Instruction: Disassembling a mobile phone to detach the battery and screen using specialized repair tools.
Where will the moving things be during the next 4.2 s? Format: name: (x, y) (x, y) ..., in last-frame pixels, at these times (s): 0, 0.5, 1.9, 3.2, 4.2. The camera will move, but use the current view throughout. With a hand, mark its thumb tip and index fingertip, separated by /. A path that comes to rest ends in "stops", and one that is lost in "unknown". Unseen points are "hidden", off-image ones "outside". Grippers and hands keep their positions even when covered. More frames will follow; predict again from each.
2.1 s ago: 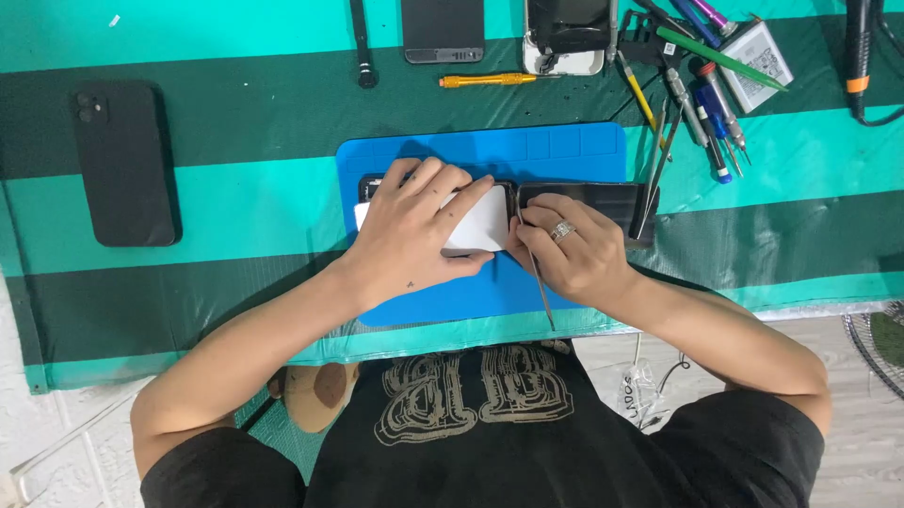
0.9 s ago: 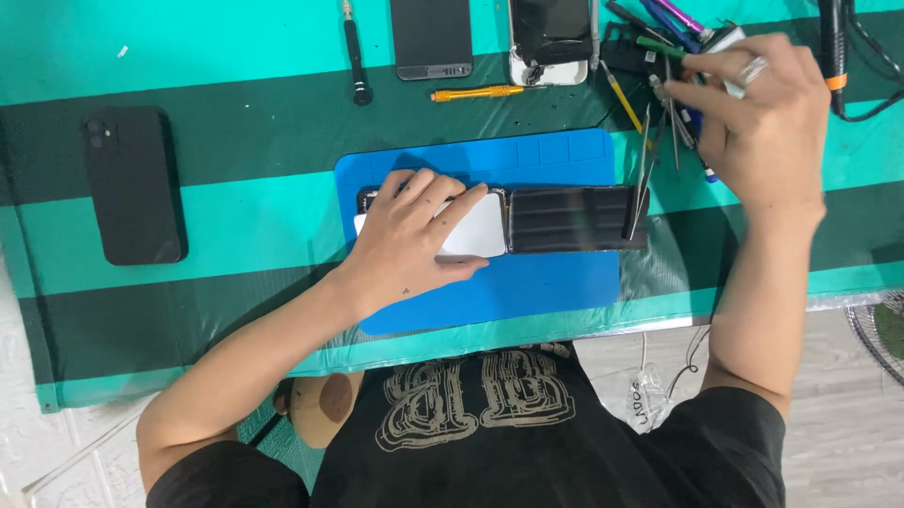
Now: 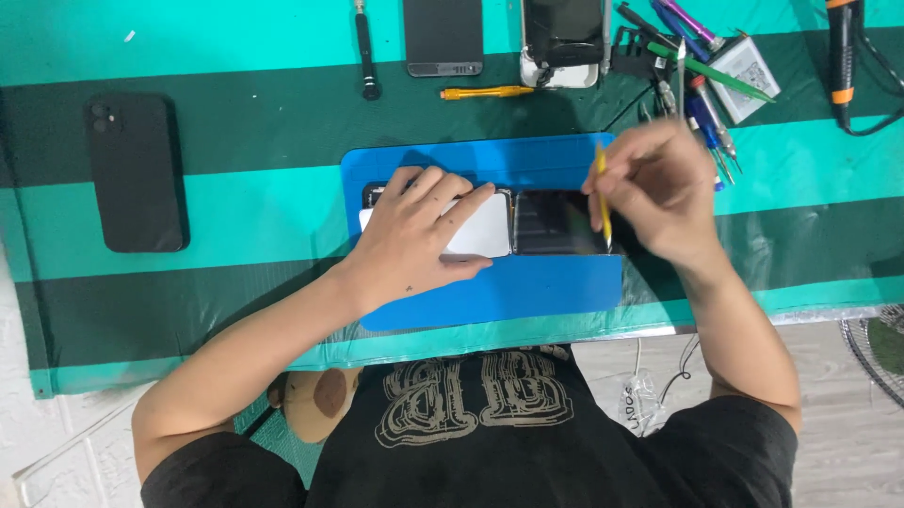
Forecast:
thin yellow pry knife: (603, 195) (534, 264) (525, 260) (511, 276) (507, 282)
right hand: (599, 178)/(607, 154) (524, 235)/(534, 227) (521, 229)/(542, 241) (506, 245)/(497, 240) (505, 246)/(495, 244)

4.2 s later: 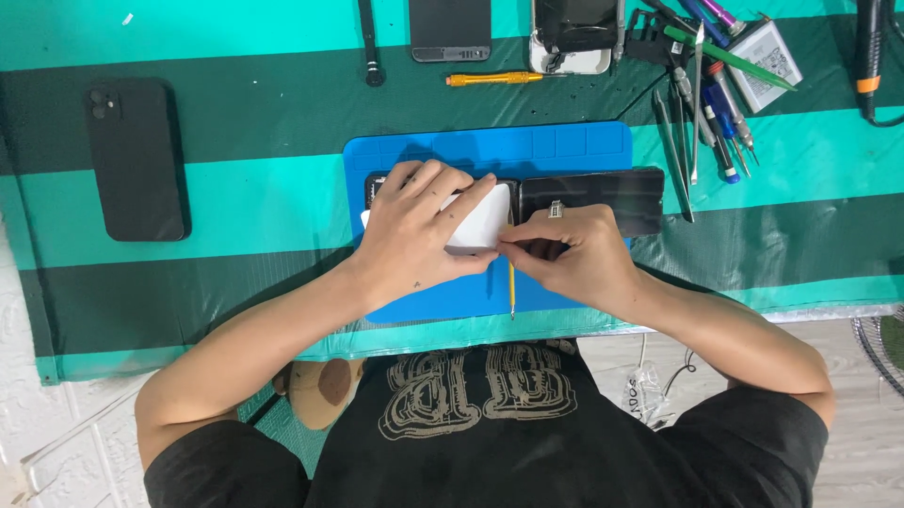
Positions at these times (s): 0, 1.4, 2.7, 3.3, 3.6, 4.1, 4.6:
thin yellow pry knife: (511, 274) (511, 274) (566, 252) (556, 199) stops
right hand: (511, 238)/(500, 236) (511, 238)/(500, 235) (529, 198)/(525, 200) (516, 230)/(515, 214) (514, 238)/(515, 219) (518, 194)/(517, 187) (517, 194)/(512, 191)

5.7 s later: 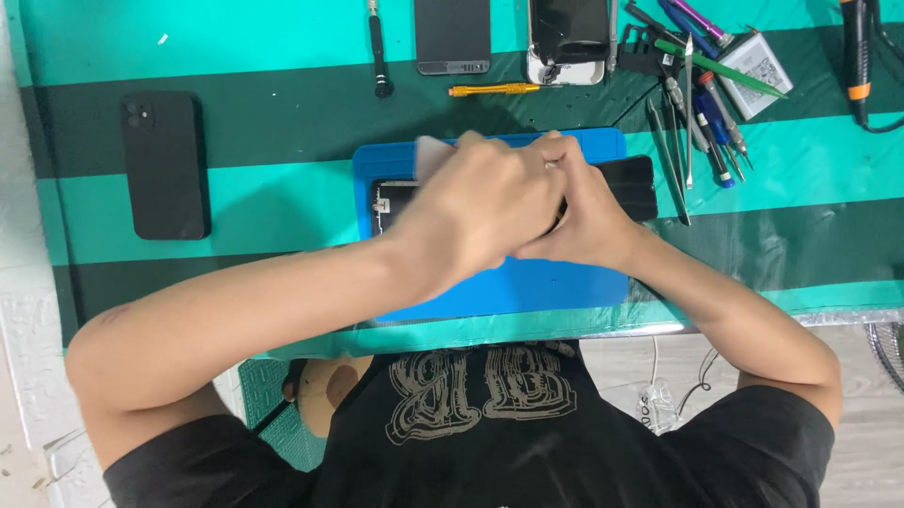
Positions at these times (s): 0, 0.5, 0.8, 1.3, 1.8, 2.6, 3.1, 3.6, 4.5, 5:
white backlight sheet with grey back: (441, 158) (603, 184) (614, 182) (610, 194) (611, 178) (609, 157) (630, 152) (630, 156) (644, 139) (644, 143)
black phone display panel: (614, 190) hidden hidden hidden hidden (574, 225) stops
left hand: (467, 178)/(495, 212) (476, 143)/(474, 151) (510, 190)/(515, 175) (512, 190)/(506, 191) (514, 191)/(501, 189) (509, 191)/(496, 190) (508, 188)/(500, 191) (541, 196)/(554, 164) (525, 192)/(545, 158) (525, 196)/(544, 166)
right hand: (506, 246)/(531, 167) (537, 229)/(544, 168) (552, 206)/(573, 159) (550, 197)/(576, 171) (552, 189)/(580, 154) (563, 176)/(577, 131) (581, 180)/(595, 128) (609, 171)/(596, 128) (624, 172)/(619, 114) (616, 172)/(614, 126)

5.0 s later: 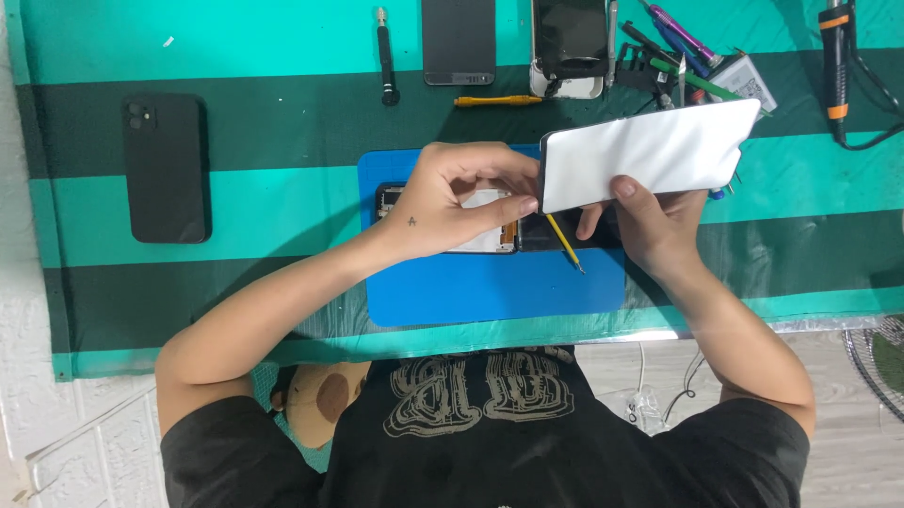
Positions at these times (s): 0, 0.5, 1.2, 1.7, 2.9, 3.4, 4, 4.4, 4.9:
white backlight sheet with grey back: (647, 154) (577, 168) (533, 186) (527, 186) (502, 161) (496, 156) (506, 194) (531, 206) (541, 180)
left hand: (534, 202)/(553, 174) (548, 202)/(551, 195) (528, 222)/(550, 229) (527, 232)/(548, 230) (551, 260)/(531, 258) (550, 263)/(538, 257) (555, 264)/(546, 271) (560, 276)/(564, 277) (560, 280)/(566, 279)
right hand: (618, 181)/(615, 138) (620, 165)/(577, 209) (571, 233)/(583, 222) (562, 238)/(579, 222) (568, 253)/(578, 255) (559, 240)/(576, 241) (584, 253)/(581, 259) (585, 257)/(585, 268) (590, 272)/(585, 270)

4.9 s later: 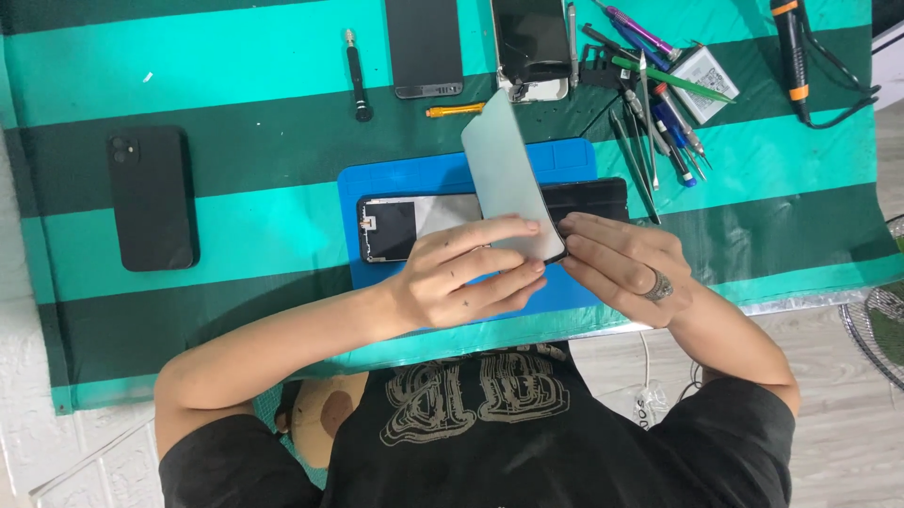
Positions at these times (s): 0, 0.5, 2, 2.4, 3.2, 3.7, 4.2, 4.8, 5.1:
white backlight sheet with grey back: (508, 181) (481, 228) (452, 183) (449, 180) (446, 190) (454, 178) (458, 182) (467, 154) (451, 167)
left hand: (534, 275)/(539, 273) (514, 303)/(544, 264) (526, 244)/(552, 249) (523, 254)/(551, 254) (523, 226)/(540, 266) (526, 233)/(549, 243) (521, 258)/(540, 257) (516, 226)/(544, 217) (516, 223)/(542, 251)
right hand: (563, 265)/(560, 264) (566, 269)/(556, 264) (539, 237)/(540, 255) (536, 233)/(538, 241) (536, 242)/(542, 255) (533, 238)/(540, 251) (538, 250)/(544, 263) (542, 227)/(543, 221) (535, 232)/(540, 230)

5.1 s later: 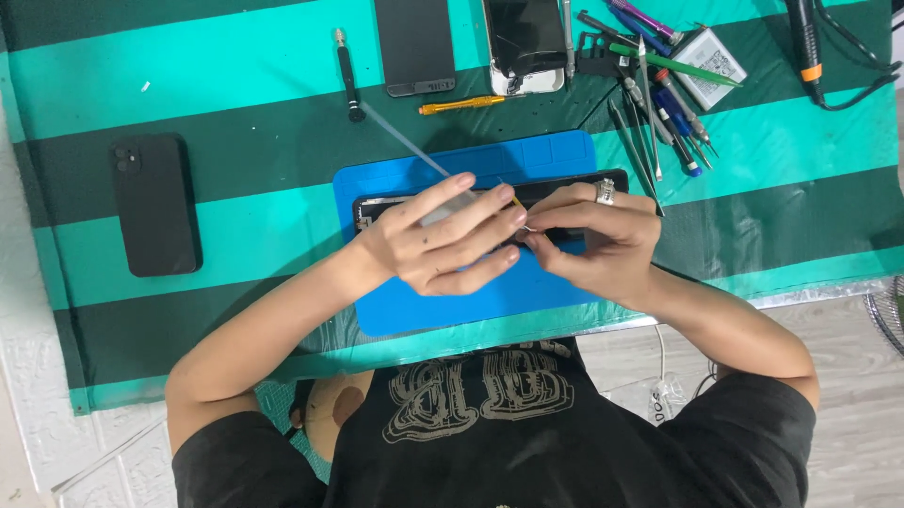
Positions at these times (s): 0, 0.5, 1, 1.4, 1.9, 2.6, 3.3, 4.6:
thin yellow pry knife: (518, 206) (518, 206) (518, 206) (518, 206) (518, 206) (611, 173) (566, 243) (549, 232)
white backlight sheet with grey back: (435, 167) (428, 173) (424, 168) (425, 168) (402, 134) (404, 137) (414, 146) (422, 148)
left hand: (502, 222)/(527, 251) (492, 233)/(525, 252) (490, 232)/(528, 251) (464, 225)/(526, 254) (479, 206)/(496, 190) (471, 204)/(492, 190) (486, 225)/(501, 205) (491, 218)/(508, 212)
right hand: (525, 230)/(529, 227) (516, 248)/(523, 252) (517, 249)/(524, 256) (515, 250)/(523, 252) (548, 207)/(565, 206) (636, 167)/(652, 169) (565, 277)/(584, 252) (535, 251)/(551, 237)

